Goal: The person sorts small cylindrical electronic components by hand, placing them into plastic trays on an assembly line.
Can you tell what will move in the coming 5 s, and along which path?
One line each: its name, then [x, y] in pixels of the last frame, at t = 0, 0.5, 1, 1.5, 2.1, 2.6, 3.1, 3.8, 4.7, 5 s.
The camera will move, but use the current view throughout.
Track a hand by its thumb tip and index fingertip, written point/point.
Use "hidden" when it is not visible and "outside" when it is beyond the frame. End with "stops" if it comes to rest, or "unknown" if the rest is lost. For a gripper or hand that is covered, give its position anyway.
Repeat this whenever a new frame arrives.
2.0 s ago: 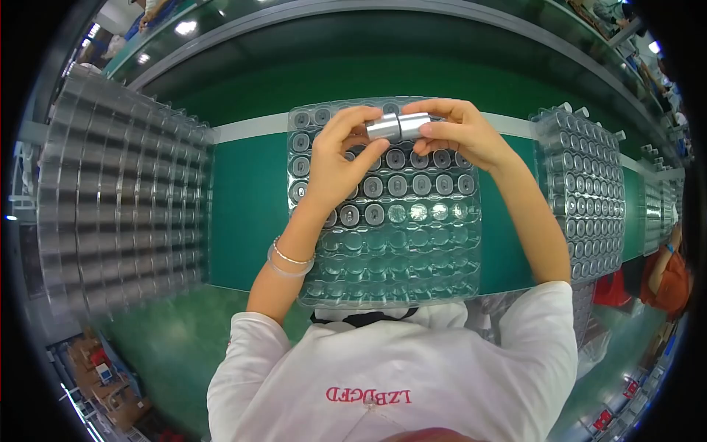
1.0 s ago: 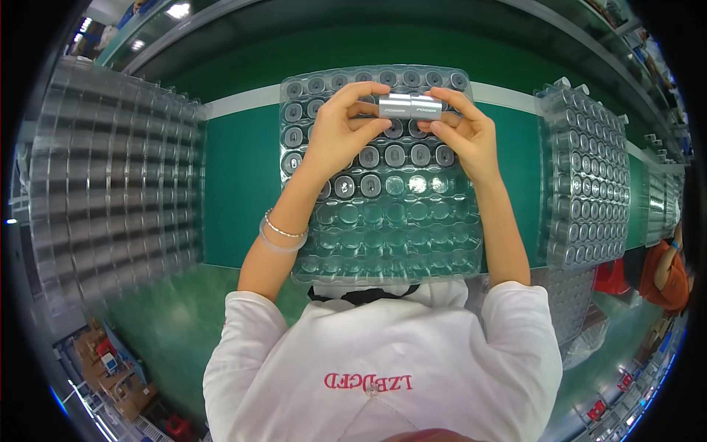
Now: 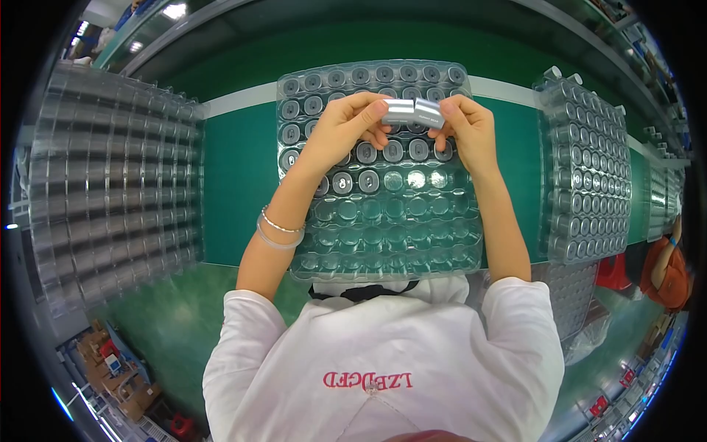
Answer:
silver cylindrical component: [398, 110] [396, 118] [394, 108] [393, 118] [389, 127] [387, 125] [386, 125] [395, 180] stops
silver cylindrical component: [430, 113] [428, 119] [426, 105] [427, 116] [416, 122] [415, 121] [413, 122] [420, 178] stops
silver cylindrical component: [551, 75] [551, 75] [551, 75] [551, 75] [551, 75] [551, 75] [551, 75] [551, 75] [491, 45] [390, 123]
silver cylindrical component: [574, 81] [574, 81] [574, 81] [574, 81] [574, 81] [574, 81] [574, 81] [574, 81] [503, 54] [408, 124]
left hand: [383, 102]/[393, 104] [380, 98]/[390, 118] [380, 99]/[396, 93] [402, 141]/[396, 104] [406, 152]/[388, 109] [408, 151]/[387, 109] [405, 150]/[387, 110] [400, 204]/[392, 170] [402, 193]/[395, 176] [394, 164]/[380, 115]
right hand: [442, 100]/[432, 111] [439, 101]/[430, 117] [442, 103]/[426, 86] [433, 121]/[428, 91] [416, 140]/[414, 99] [417, 140]/[410, 100] [419, 139]/[413, 104] [449, 174]/[446, 163] [495, 56]/[484, 35] [416, 140]/[397, 107]

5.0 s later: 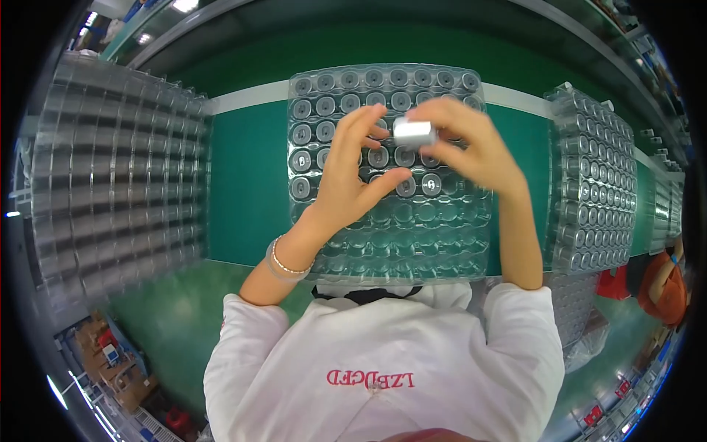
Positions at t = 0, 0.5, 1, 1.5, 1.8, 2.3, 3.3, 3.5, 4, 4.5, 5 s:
silver cylindrical component: [412, 133] [389, 138] [390, 137] [390, 137] [394, 134] [398, 143] [402, 150] [400, 146] [396, 143] [404, 146] [457, 182]
silver cylindrical component: [431, 135] [427, 132] [426, 134] [426, 134] [428, 130] [433, 142] [436, 148] [436, 144] [420, 137] [436, 135] [480, 182]
left hand: [406, 170]/[395, 120] [392, 157]/[383, 119] [392, 157]/[379, 121] [391, 156]/[381, 122] [383, 152]/[384, 121] [386, 147]/[388, 127] [385, 141]/[392, 148] [387, 143]/[391, 141] [394, 159]/[393, 114] [399, 161]/[404, 127] [448, 192]/[460, 180]
right hand: [430, 146]/[412, 112] [431, 154]/[432, 122] [428, 156]/[432, 124] [429, 155]/[431, 123] [434, 147]/[433, 116] [446, 133]/[433, 126] [449, 128]/[437, 139] [451, 130]/[440, 133] [419, 155]/[417, 118] [442, 153]/[442, 119] [488, 198]/[487, 181]

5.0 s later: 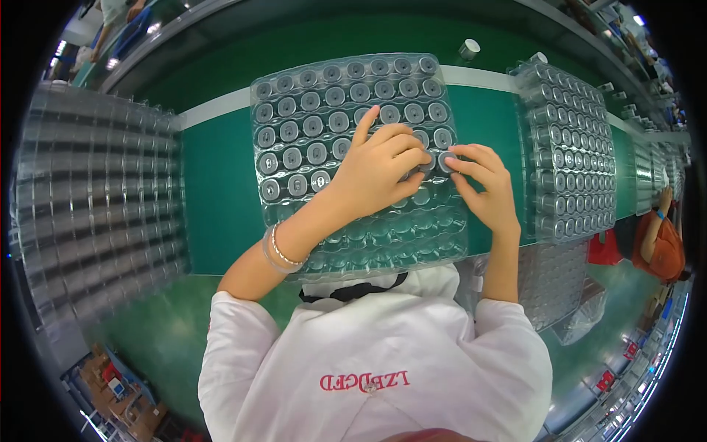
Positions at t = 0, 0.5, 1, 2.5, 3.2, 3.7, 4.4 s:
silver cylindrical component: [468, 50] [468, 50] [468, 50] [369, 103] [369, 100] [380, 116] [380, 117]
silver cylindrical component: [537, 61] [537, 61] [496, 32] [393, 85] [393, 88] [402, 105] [407, 106]
left hand: [416, 175]/[426, 162] [417, 178]/[427, 170] [413, 177]/[421, 171] [366, 123]/[356, 91] [365, 120]/[358, 88] [363, 108]/[371, 111] [363, 108]/[371, 113]
right hand: [458, 176]/[454, 159] [549, 35]/[554, 24] [494, 46]/[495, 39] [406, 113]/[402, 77] [411, 100]/[403, 79] [416, 87]/[407, 103] [416, 86]/[410, 106]

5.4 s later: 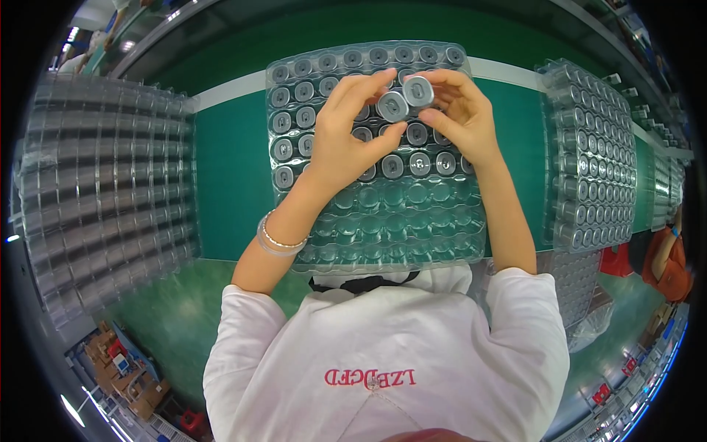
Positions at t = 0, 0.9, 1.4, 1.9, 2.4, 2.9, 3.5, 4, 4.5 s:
silver cylindrical component: [392, 106] [462, 200] [449, 194] stops
silver cylindrical component: [418, 91] [483, 197] [472, 192] stops
left hand: [398, 124]/[396, 76] [448, 217]/[454, 204] [442, 216]/[446, 196] [437, 220]/[471, 184] [434, 218]/[471, 186] [435, 217]/[471, 184] [429, 217]/[466, 187] unknown
right hand: [422, 115]/[427, 75] [475, 211]/[479, 189] [487, 189]/[485, 168] [485, 163]/[486, 148] stops

